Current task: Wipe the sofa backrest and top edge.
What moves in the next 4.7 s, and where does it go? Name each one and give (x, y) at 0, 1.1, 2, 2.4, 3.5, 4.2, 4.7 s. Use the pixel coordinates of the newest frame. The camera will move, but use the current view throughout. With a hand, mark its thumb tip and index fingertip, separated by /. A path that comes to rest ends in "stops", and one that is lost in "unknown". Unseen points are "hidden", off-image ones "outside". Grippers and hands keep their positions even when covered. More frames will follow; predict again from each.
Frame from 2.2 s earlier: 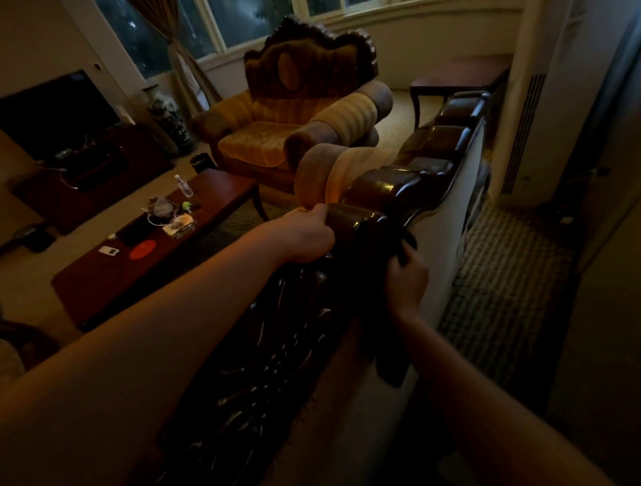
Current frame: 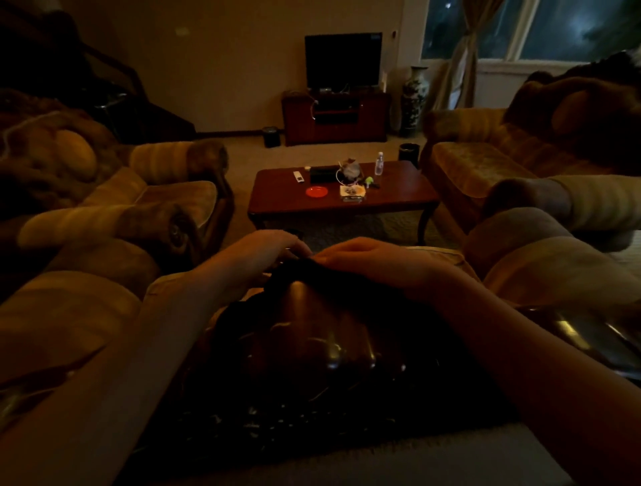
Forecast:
black cleaning cloth: (346, 279) (285, 285) (220, 390) (200, 346) (323, 335) (314, 381) (391, 453)
left hand: (299, 242)/(313, 256) (252, 273)/(263, 291) (221, 253)/(235, 262) (210, 251)/(221, 265) (181, 222)/(202, 234) (270, 253)/(306, 245) (294, 302)/(338, 280)
right hand: (318, 260)/(303, 270) (277, 274)/(291, 258) (225, 295)/(248, 287) (174, 343)/(193, 320) (301, 239)/(318, 244) (336, 281)/(338, 270) (352, 424)/(385, 401)

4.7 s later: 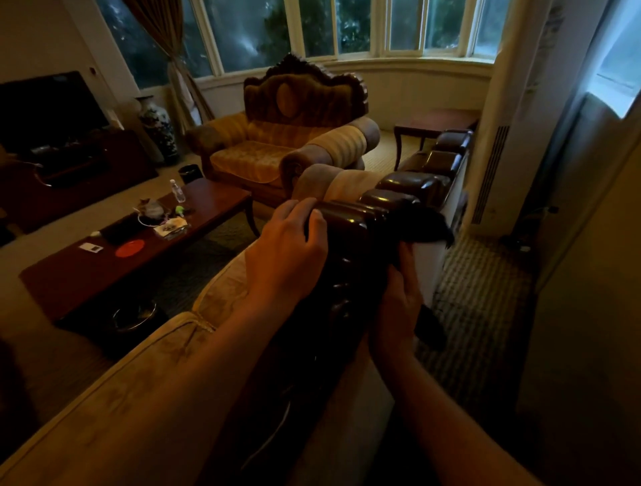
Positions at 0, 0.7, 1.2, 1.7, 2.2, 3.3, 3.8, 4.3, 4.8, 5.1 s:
black cleaning cloth: (411, 246) (369, 305) (369, 320) (376, 300) (363, 300) (356, 359) (341, 387) (358, 339) (348, 380) (383, 324)
left hand: (318, 204)/(319, 191) (312, 211)/(316, 189) (309, 213)/(314, 191) (310, 212)/(315, 190) (309, 212)/(316, 192) (308, 212)/(314, 191) (308, 214)/(315, 191) (303, 212)/(315, 191) (306, 211)/(315, 190) (338, 192)/(326, 207)
right hand: (384, 258)/(388, 232) (352, 277)/(354, 277) (367, 262)/(362, 260) (376, 226)/(365, 228) (373, 215)/(367, 228) (340, 311)/(332, 309) (327, 344)/(325, 333) (339, 310)/(353, 290) (339, 329)/(344, 315) (383, 272)/(385, 266)

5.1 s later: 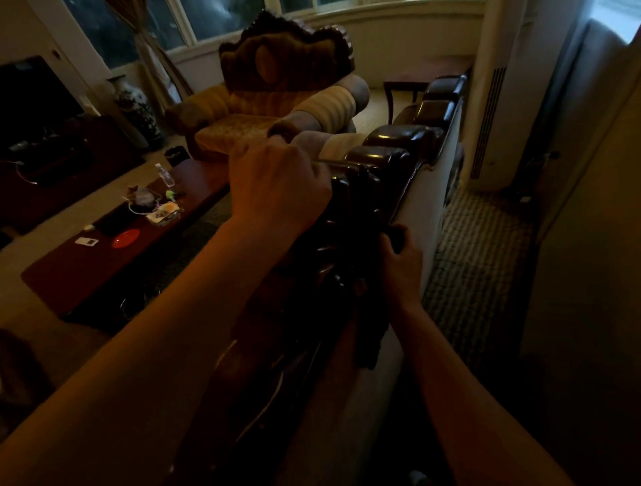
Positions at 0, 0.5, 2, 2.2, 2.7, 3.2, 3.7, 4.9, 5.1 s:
black cleaning cloth: (379, 286) (380, 274) (372, 291) (371, 290) (403, 284) (377, 269) (362, 304) (307, 330) (276, 449)
left hand: (314, 148)/(304, 167) (358, 150)/(352, 163) (358, 151)/(352, 159) (356, 149)/(353, 157) (355, 153)/(352, 162) (353, 153)/(349, 162) (354, 153)/(349, 161) (204, 296)/(218, 287) (195, 306)/(208, 301)
right hand: (374, 232)/(376, 226) (366, 247)/(369, 236) (358, 274)/(357, 254) (358, 261)/(359, 240) (391, 238)/(384, 231) (364, 250)/(366, 230) (362, 273)/(361, 256) (290, 301)/(301, 283) (257, 424)/(268, 402)

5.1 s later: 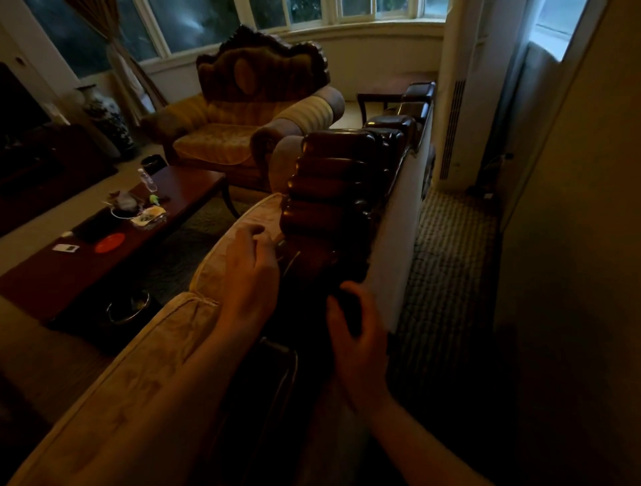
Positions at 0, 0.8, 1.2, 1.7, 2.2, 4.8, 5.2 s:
black cleaning cloth: (343, 316) (320, 326) (289, 291) (251, 299) (303, 313) hidden hidden
left hand: (262, 230)/(269, 228) (266, 225)/(272, 221) (227, 227)/(254, 236) (198, 251)/(215, 250) (170, 243)/(198, 252) unknown
right hand: (327, 300)/(333, 286) (296, 314)/(299, 289) (259, 312)/(252, 290) (247, 311)/(233, 302) (211, 272)/(216, 276) unknown

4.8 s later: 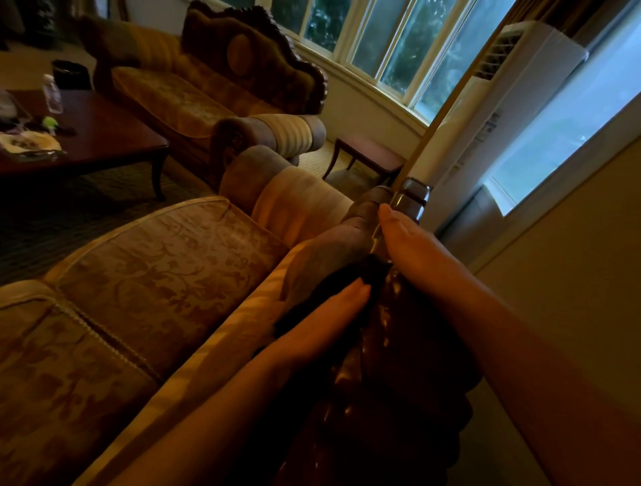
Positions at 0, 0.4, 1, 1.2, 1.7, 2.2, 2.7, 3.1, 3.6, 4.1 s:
black cleaning cloth: hidden hidden (350, 298) (302, 354) (321, 313) (249, 484) outside (233, 480) (230, 483) outside

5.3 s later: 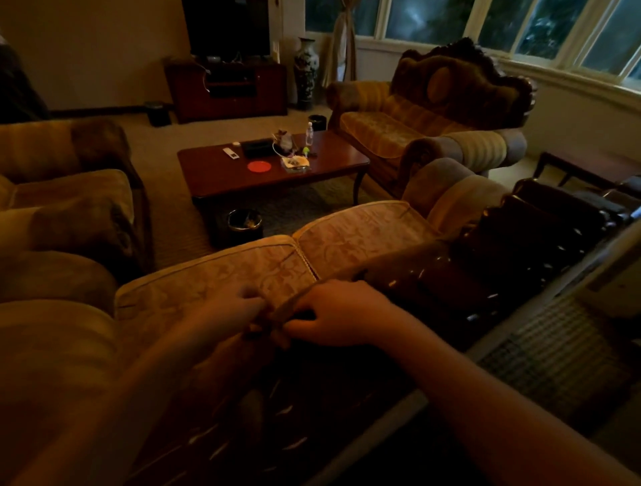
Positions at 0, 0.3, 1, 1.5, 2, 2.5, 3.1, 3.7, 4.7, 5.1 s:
black cleaning cloth: (320, 336) (399, 305) (277, 374) (318, 341) (327, 358) (418, 341) (432, 298) (393, 316) (317, 278) (298, 327)
left hand: (264, 308)/(278, 311) (220, 315)/(233, 319) (175, 360)/(186, 367) (216, 375)/(228, 384) (311, 308)/(325, 304) (329, 327)/(341, 308) (315, 318)/(332, 310) (285, 311)/(301, 307) (280, 302)/(295, 293) (186, 328)/(203, 333)
right hand: (279, 322)/(280, 313) (325, 283)/(332, 275) (225, 348)/(251, 333) (274, 377)/(286, 347) (312, 376)/(323, 350) (404, 372)/(426, 341) (459, 314)/(452, 298) (438, 362)/(450, 337) (329, 286)/(339, 282) (209, 374)/(208, 362)

